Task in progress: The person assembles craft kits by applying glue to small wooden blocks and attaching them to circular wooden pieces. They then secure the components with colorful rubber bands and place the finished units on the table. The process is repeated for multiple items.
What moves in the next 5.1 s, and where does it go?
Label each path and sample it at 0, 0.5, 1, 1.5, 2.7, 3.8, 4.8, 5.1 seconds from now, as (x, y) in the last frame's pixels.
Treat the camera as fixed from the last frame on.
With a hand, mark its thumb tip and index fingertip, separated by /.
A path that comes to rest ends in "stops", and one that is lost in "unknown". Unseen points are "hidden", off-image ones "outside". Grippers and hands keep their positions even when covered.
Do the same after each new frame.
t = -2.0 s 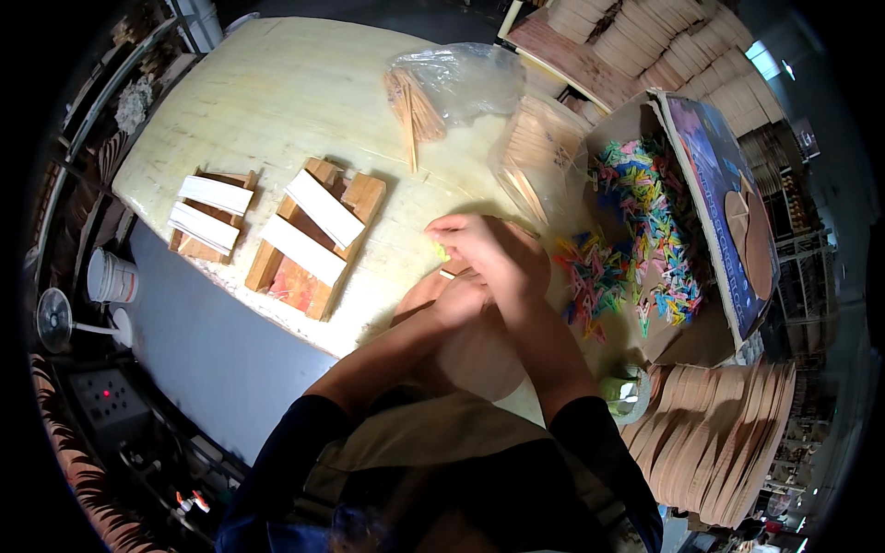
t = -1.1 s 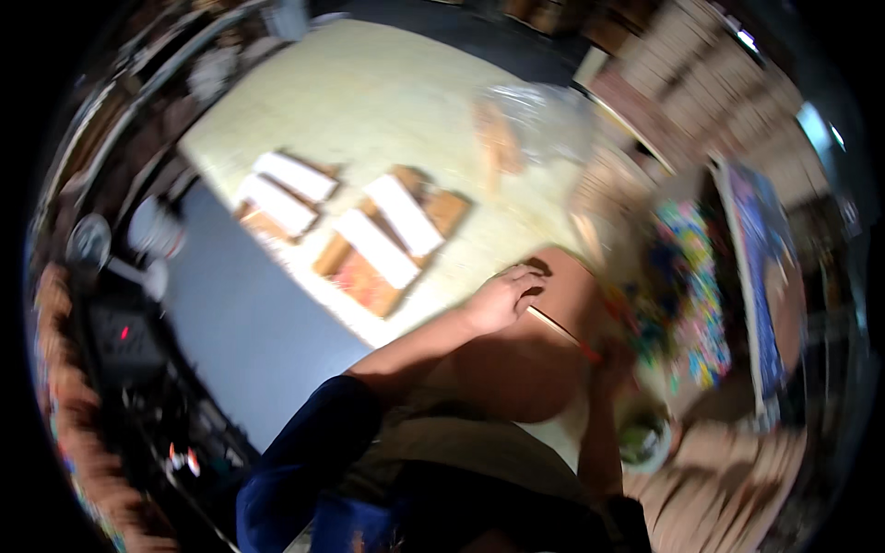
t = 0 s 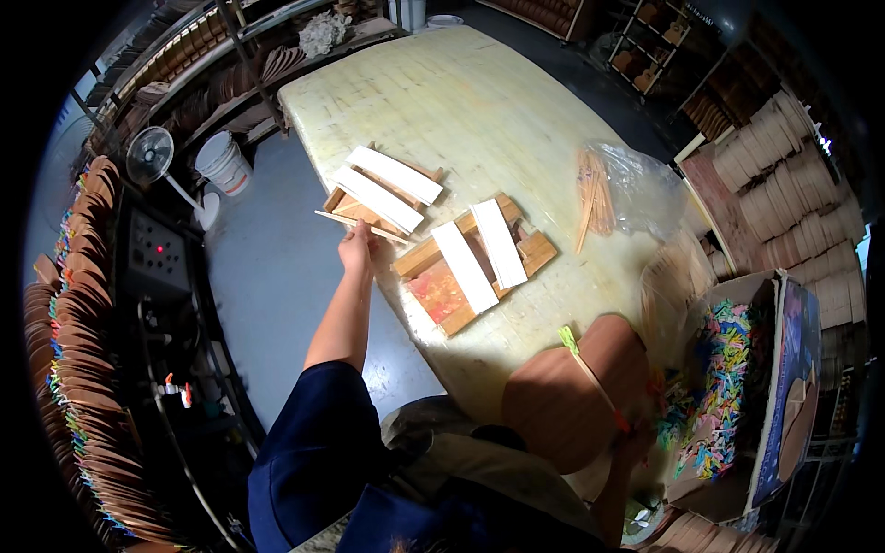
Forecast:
guitar-shaped wooden panel: (578, 393) (578, 393) (578, 393) (578, 393) (578, 393) (576, 389) (516, 152) (524, 166)
thin wooden strip: (596, 383) (596, 383) (596, 383) (596, 383) (596, 383) (596, 383) (518, 145) (528, 151)
thin wooden strip: (364, 228) (547, 300) (561, 407) (562, 405) (564, 409) (562, 406) (513, 160) (523, 172)
orange clothespin: (622, 422) (622, 422) (622, 422) (622, 422) (622, 422) (622, 422) (549, 149) (565, 165)
pink clothespin: hidden hidden (610, 472) (604, 461) (601, 457) (601, 457) (559, 169) (578, 194)
blue clothespin: hidden hidden hidden hidden (614, 374) (521, 352) (453, 147) (464, 151)
left hand: (364, 221)/(369, 227) (495, 296)/(504, 286) (554, 398)/(558, 398) (556, 401)/(559, 400) (561, 408)/(565, 407) (511, 399)/(513, 388) (508, 158)/(486, 137) (621, 327)/(645, 301)
right hand: (631, 424)/(640, 417) (641, 422)/(645, 416) (608, 470)/(605, 473) (601, 461)/(598, 465) (613, 368)/(620, 362) (683, 392)/(678, 384) unknown

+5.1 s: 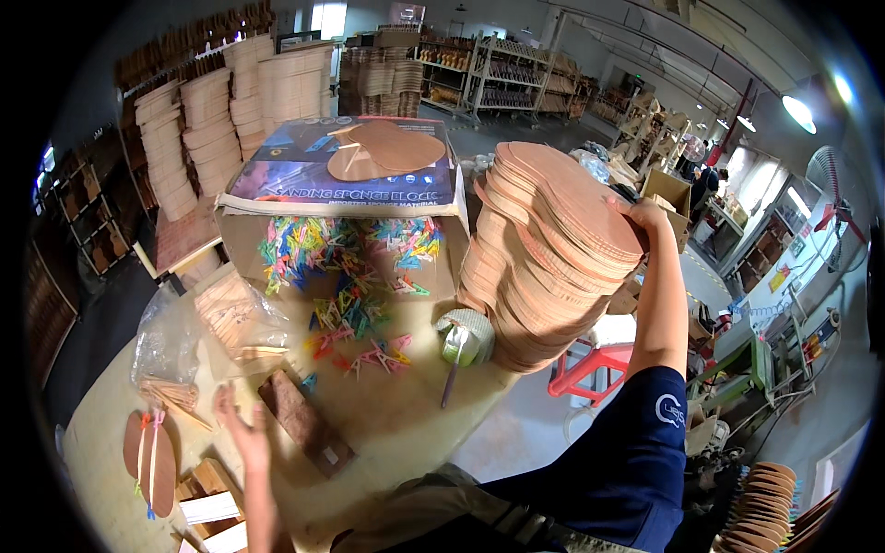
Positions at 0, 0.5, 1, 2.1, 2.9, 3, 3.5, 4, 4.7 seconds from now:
guitar-shaped wooden panel: (574, 194) (532, 186) (471, 179) (318, 439) stops
thin wooden strip: hidden hidden hidden hidden (267, 545) (266, 549) (271, 471) (307, 429) (307, 428)
orange clothespin: hidden hidden hidden hidden hidden (364, 375) (349, 384) (340, 391) (338, 395)
left hand: (251, 409)/(225, 387) (301, 491)/(272, 488) (294, 545)/(276, 551) (309, 498)/(281, 504) (259, 552)/(257, 547) (258, 552)/(256, 545) (271, 481)/(268, 477) (311, 427)/(309, 422) (312, 428)/(312, 419)
right hand: (611, 203)/(630, 209) (591, 202)/(585, 202) (514, 295)/(504, 291) (343, 377)/(337, 361) (360, 359)/(365, 352) (362, 359)/(365, 347) (363, 371)/(360, 370) (354, 381)/(351, 383) (357, 383)/(353, 382)

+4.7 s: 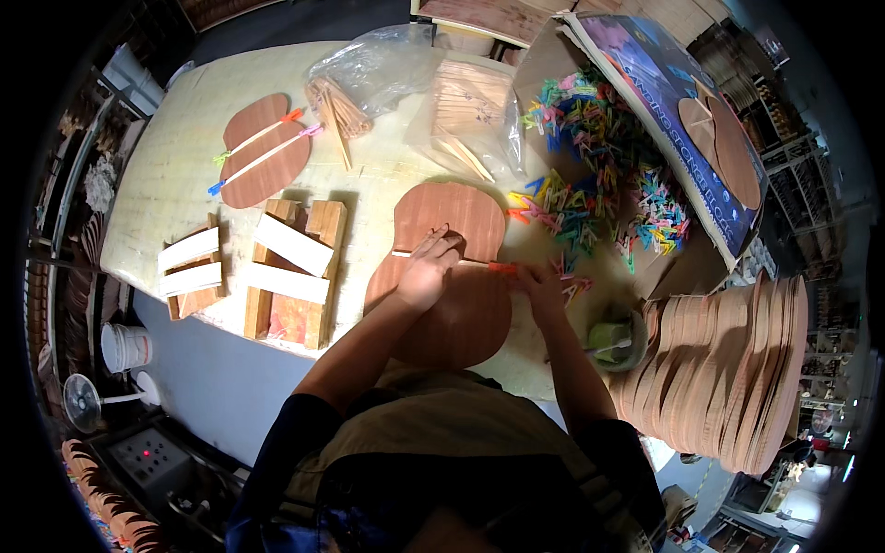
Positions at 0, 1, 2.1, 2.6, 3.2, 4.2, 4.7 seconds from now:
thin wooden strip: hidden hidden (191, 293) (201, 287) (388, 271) (443, 307) (442, 306)
orange clothespin: hidden hidden hidden hidden (545, 278) (544, 301) (521, 315)
left hand: (448, 262)/(458, 257) (459, 267)/(468, 254) (209, 286)/(205, 287) (199, 286)/(201, 290) (348, 280)/(347, 282) (428, 302)/(429, 301) (433, 303)/(433, 300)
right hand: (519, 270)/(515, 265) (374, 245)/(374, 244) (549, 274)/(555, 268) (556, 282)/(561, 272) (540, 277)/(546, 262) (545, 308)/(542, 302) (533, 318)/(526, 312)

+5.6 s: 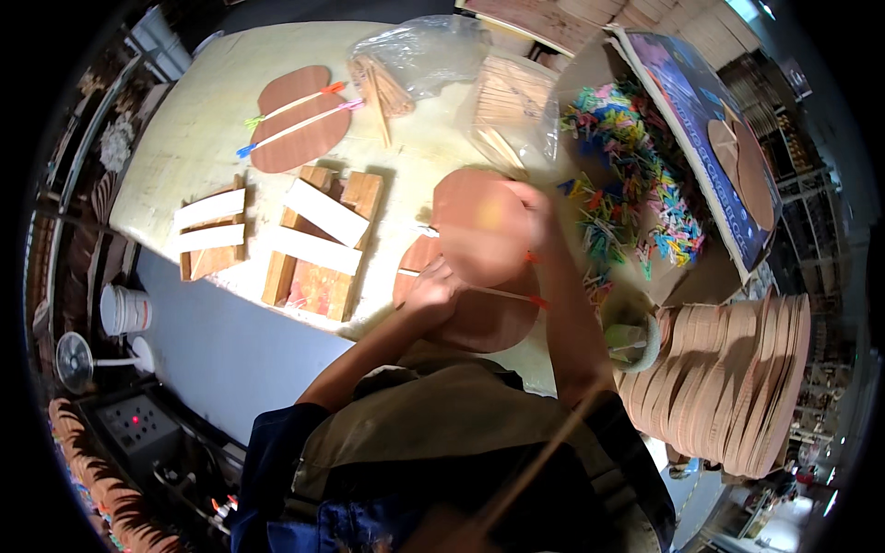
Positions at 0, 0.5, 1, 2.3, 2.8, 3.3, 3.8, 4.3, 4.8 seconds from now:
guitar-shaped wooden panel: (472, 263) (472, 263) (472, 263) (296, 116) (305, 117) stops
guitar-shaped wooden panel: hidden hidden hidden (791, 386) (771, 367) (809, 406) (483, 301) (482, 265) (482, 265)
thin wooden strip: (480, 243) (480, 243) (480, 243) (292, 107) stops
thin wooden strip: (467, 286) (467, 285) (466, 283) (294, 131) (305, 125) stops
orange clothespin: (531, 257) (531, 257) (531, 257) (325, 92) (335, 88) stops
orange clothespin: (538, 301) hidden hidden (343, 109) (356, 104) stops
yellow clothespin: (489, 214) (394, 261) (397, 264) (244, 161) (244, 158) stops
left hand: (465, 286)/(465, 284) (462, 288)/(474, 274) (449, 294)/(456, 281) (297, 119)/(269, 118) (705, 405)/(749, 405) (737, 410)/(771, 371) (425, 304)/(422, 291) (395, 279)/(380, 261) (306, 252)/(307, 250)
right hand: (502, 206)/(504, 189) (378, 259)/(370, 257) (454, 214)/(456, 212) (719, 463)/(714, 460) (771, 425)/(769, 429) (809, 483)/(813, 479) (532, 358)/(530, 354) (574, 299)/(580, 289) (559, 284)/(562, 279)

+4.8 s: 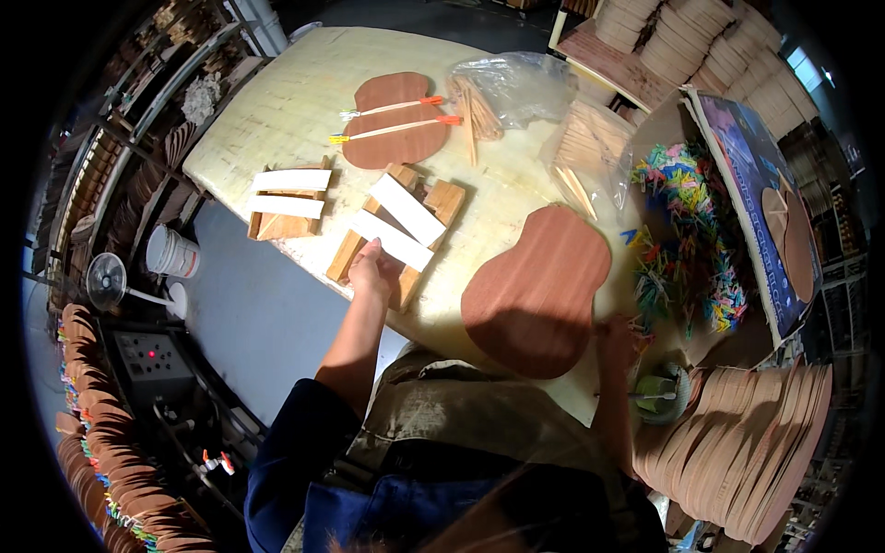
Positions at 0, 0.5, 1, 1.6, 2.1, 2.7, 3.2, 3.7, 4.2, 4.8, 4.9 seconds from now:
thin wooden strip: (386, 250) (532, 269) (548, 277) (548, 278) (546, 276) (541, 275) (551, 275) stops
thin wooden strip: hidden hidden hidden hidden hidden hidden hidden (288, 218) (288, 217) (532, 307) (531, 307)
white clothespin: hidden hidden hidden hidden (556, 228) (503, 246) stops
left hand: (375, 243)/(377, 242) (523, 268)/(526, 265) (550, 280)/(552, 281) (551, 282)/(552, 283) (556, 282)/(555, 283) (557, 285)/(561, 281) (542, 268)/(552, 255) (282, 226)/(281, 229) (275, 210)/(274, 210) (527, 308)/(529, 305) (527, 307)/(528, 305)
right hand: (603, 327)/(606, 322) (597, 318)/(604, 310) (597, 315)/(594, 311) (618, 310)/(625, 317) (557, 227)/(552, 221) (517, 227)/(516, 215) (604, 309)/(610, 299) (620, 320)/(621, 312) (610, 353)/(613, 352) (606, 350)/(600, 347) (606, 349)/(600, 347)

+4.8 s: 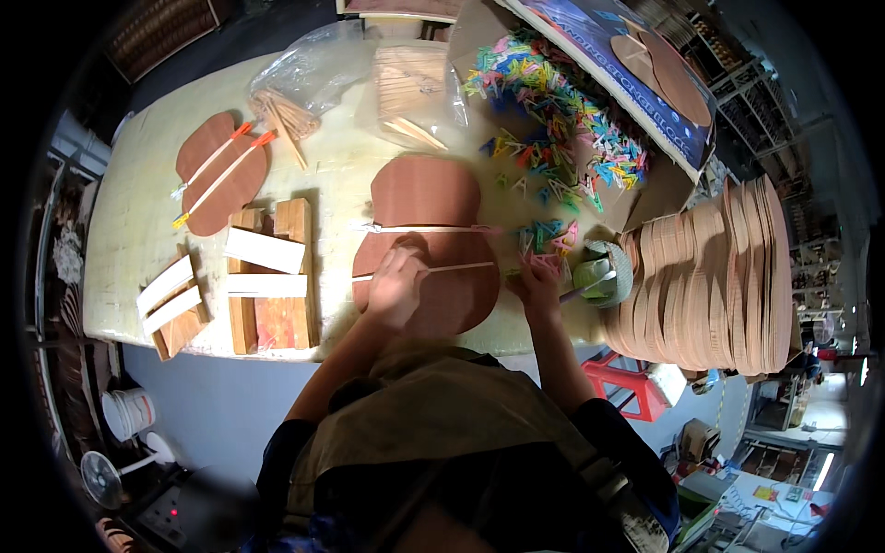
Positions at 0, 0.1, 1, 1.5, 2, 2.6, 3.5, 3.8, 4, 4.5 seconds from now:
guitar-shaped wooden panel: (426, 246) (426, 246) (426, 246) (426, 246) (426, 246) (416, 250) (206, 177) (219, 173) (221, 165) (221, 165)
thin wooden strip: (426, 228) (426, 228) (426, 228) (426, 228) (426, 228) (416, 232) (188, 163) (211, 162) (216, 173) (216, 173)
thin wooden strip: (423, 271) (422, 271) (426, 271) (424, 270) (422, 271) (420, 272) (210, 176) (219, 178) (221, 178) hidden
pink clothespin: (485, 229) (485, 229) (485, 229) (485, 229) (485, 229) (480, 231) (231, 125) (242, 131) stops
white clothespin: (365, 228) (365, 228) (365, 228) (365, 228) (362, 229) (359, 229) (160, 196) (163, 205) (165, 211) hidden
green clothespin: (514, 274) (513, 271) (500, 268) (500, 268) (499, 268) (498, 267) (261, 125) (259, 136) (256, 137) hidden
white clothespin: hidden hidden hidden (465, 198) (348, 271) (348, 271) (162, 227) (180, 228) hidden hidden
left hand: (422, 273)/(421, 269) (421, 272)/(420, 269) (424, 274)/(422, 272) (427, 272)/(425, 268) (420, 271)/(427, 259) (378, 302)/(365, 296) (199, 224)/(196, 217) (201, 202)/(189, 202) (268, 159)/(249, 146) (711, 337)/(760, 317)
right hand: (524, 264)/(517, 264) (524, 264)/(517, 265) (522, 259)/(524, 259) (460, 200)/(465, 198) (328, 270)/(325, 263) (634, 394)/(466, 426) (761, 402)/(678, 336) (731, 313)/(737, 296) (802, 342)/(812, 350) (775, 316)/(777, 321)

